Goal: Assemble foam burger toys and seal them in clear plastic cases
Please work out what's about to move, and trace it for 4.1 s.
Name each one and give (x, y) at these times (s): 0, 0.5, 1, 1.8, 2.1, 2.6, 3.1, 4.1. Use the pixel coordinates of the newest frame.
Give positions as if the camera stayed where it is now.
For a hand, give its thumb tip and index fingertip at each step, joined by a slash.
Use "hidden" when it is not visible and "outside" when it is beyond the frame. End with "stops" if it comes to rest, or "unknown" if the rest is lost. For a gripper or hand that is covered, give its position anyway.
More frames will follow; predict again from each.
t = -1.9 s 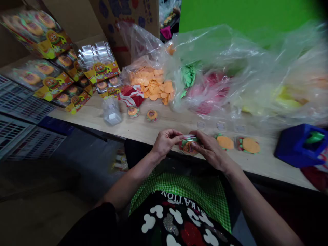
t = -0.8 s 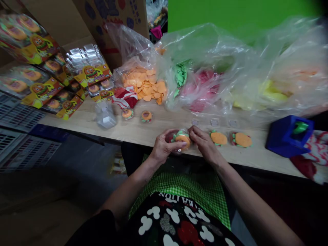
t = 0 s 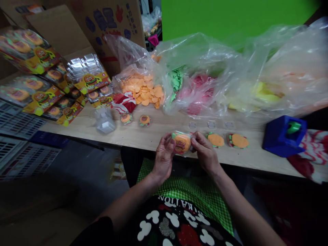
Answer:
foam burger in clear clamshell case: (181, 143) (185, 184) (183, 184) (175, 181) (183, 183) (178, 185) (178, 178) (178, 167)
left hand: (175, 140)/(172, 134) (181, 178)/(178, 176) (184, 176)/(183, 176) (173, 172)/(170, 172) (178, 177)/(174, 175) (179, 178)/(177, 176) (171, 168)/(169, 170) (184, 169)/(179, 159)
right hand: (191, 138)/(193, 144) (188, 175)/(196, 182) (184, 176)/(190, 182) (182, 173)/(190, 182) (181, 168)/(189, 173) (177, 175)/(186, 181) (185, 170)/(190, 178) (185, 159)/(192, 167)

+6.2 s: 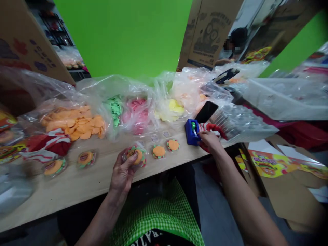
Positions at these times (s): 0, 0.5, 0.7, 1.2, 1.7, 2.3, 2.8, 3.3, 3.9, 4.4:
foam burger in clear clamshell case: (135, 156) (140, 158) (139, 158) (128, 160) (126, 157) (126, 160) (94, 171) (65, 180) stops
left hand: (136, 154)/(130, 149) (139, 156)/(134, 152) (137, 155)/(133, 151) (128, 155)/(123, 153) (125, 156)/(119, 153) (124, 157)/(128, 154) unknown
right hand: (198, 134)/(197, 133) (195, 136)/(199, 137) (193, 143)/(196, 145) (137, 166)/(137, 152) (134, 163)/(137, 146) (134, 162)/(136, 138) (135, 157)/(134, 149) (140, 143)/(138, 139) (139, 140)/(138, 133) (137, 139)/(136, 136)

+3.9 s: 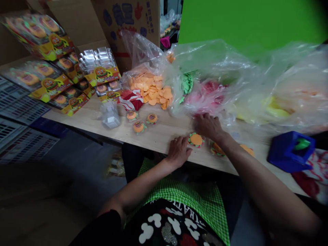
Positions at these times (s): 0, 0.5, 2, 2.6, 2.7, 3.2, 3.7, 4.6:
foam burger in clear clamshell case: (196, 140) (195, 140) (188, 139) (195, 147) (195, 147) (188, 142) (198, 148) (198, 140)
left hand: (191, 149)/(190, 138) (182, 143)/(186, 140) (190, 141)/(182, 132) (198, 154)/(190, 144) (197, 153)/(190, 143) (188, 140)/(180, 134) (193, 145)/(188, 138) (186, 143)/(183, 145)
right hand: (198, 125)/(199, 118) (196, 123)/(196, 120) (196, 159)/(191, 143) (198, 145)/(201, 152) (199, 144)/(201, 152) (193, 148)/(192, 156) (199, 135)/(193, 141) (202, 130)/(198, 134)

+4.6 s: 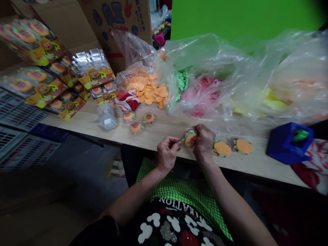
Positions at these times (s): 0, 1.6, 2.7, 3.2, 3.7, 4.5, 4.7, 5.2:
foam burger in clear clamshell case: (190, 139) (196, 135) (188, 136) (184, 135) (167, 128) stops
foam burger in clear clamshell case: (222, 148) (222, 148) (222, 148) (222, 148) (222, 148) (193, 142) (194, 143) (191, 144)
left hand: (182, 141)/(179, 143) (201, 131)/(193, 127) (185, 128)/(188, 130) (185, 130)/(181, 129) (168, 126)/(163, 123) (193, 131)/(188, 137) (203, 142)/(192, 134) (201, 145)/(192, 138)

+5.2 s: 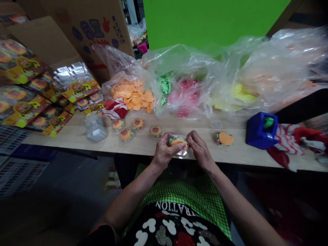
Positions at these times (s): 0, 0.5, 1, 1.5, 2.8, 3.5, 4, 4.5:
foam burger in clear clamshell case: (178, 143) (176, 142) (181, 146) (184, 139) (175, 192) (181, 173) (188, 144) (177, 135)
left hand: (185, 144)/(178, 138) (184, 143)/(176, 135) (178, 137)/(179, 140) (176, 143)/(174, 143) (178, 177)/(175, 176) (183, 172)/(179, 158) (192, 141)/(184, 136) (177, 130)/(173, 130)
right hand: (188, 138)/(190, 145) (186, 131)/(181, 137) (183, 131)/(182, 139) (188, 126)/(185, 132) (178, 176)/(179, 182) (214, 150)/(210, 154) (270, 130)/(276, 134) (222, 146)/(220, 146)

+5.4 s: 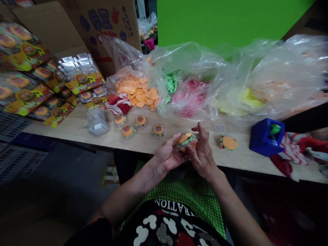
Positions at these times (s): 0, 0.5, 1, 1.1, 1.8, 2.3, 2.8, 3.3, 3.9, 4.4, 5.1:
foam burger in clear clamshell case: (186, 141) (179, 133) (174, 127) stops
foam burger in clear clamshell case: (228, 143) (228, 143) (228, 143) (228, 143) (188, 144) (188, 144) (185, 134) (194, 140) (196, 139) (187, 142) (194, 141)
right hand: (189, 144)/(199, 122) (211, 139)/(207, 124) (219, 128)/(218, 126) (214, 128)/(213, 127) (201, 136)/(195, 125) (199, 137)/(200, 143) (195, 140)/(194, 148) (200, 131)/(198, 137) (199, 130)/(198, 134) (195, 131)/(193, 137) (200, 131)/(198, 137)

